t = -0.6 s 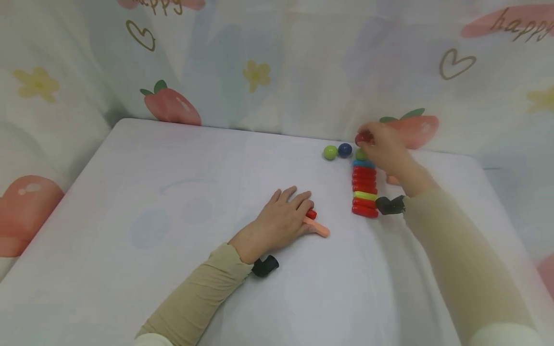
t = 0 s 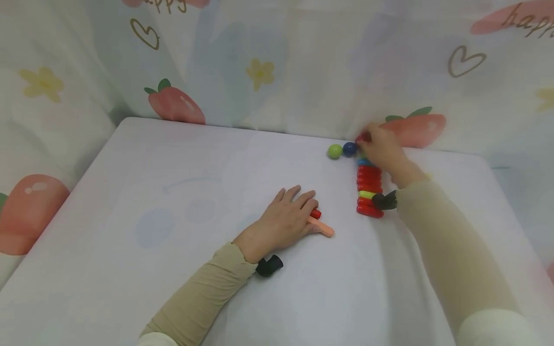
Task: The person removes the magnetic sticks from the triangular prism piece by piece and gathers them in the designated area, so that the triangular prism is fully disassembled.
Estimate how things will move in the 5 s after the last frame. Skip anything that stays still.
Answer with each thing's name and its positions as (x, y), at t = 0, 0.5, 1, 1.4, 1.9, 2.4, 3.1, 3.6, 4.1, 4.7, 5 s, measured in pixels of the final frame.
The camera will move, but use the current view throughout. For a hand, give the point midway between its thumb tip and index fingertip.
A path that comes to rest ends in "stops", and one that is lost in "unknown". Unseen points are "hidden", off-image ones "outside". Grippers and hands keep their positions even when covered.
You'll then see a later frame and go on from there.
short red magnetic stick: (315, 213) (315, 213) (315, 213) (315, 213) (315, 213) (308, 211) (316, 214) (319, 214) (324, 215) (359, 212) (369, 212)
left hand: (327, 215) (327, 215) (328, 213) (330, 212) (317, 209) (313, 210) stops
right hand: (368, 141) (375, 135) (371, 157) (364, 174) (335, 198) (320, 212) (326, 215) (326, 216) (327, 218) (360, 216) (371, 216)

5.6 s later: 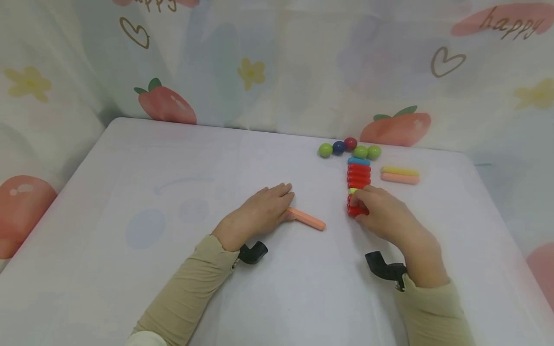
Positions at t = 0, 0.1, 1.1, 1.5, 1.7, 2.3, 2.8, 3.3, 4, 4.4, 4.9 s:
long peach magnetic stick: (307, 220) (307, 220) (307, 220) (305, 219) (307, 220) (310, 222) (310, 223) (316, 218) (371, 206) (398, 197) (400, 187)
green magnetic ball: hidden hidden (282, 208) (282, 208) (286, 210) (286, 210) (286, 211) (284, 209) (289, 192) (291, 169) (299, 157)
right hand: (361, 215) (361, 215) (340, 212) (314, 220) (312, 221) (313, 224) (313, 225) (318, 220) (373, 208) (394, 194) (403, 190)

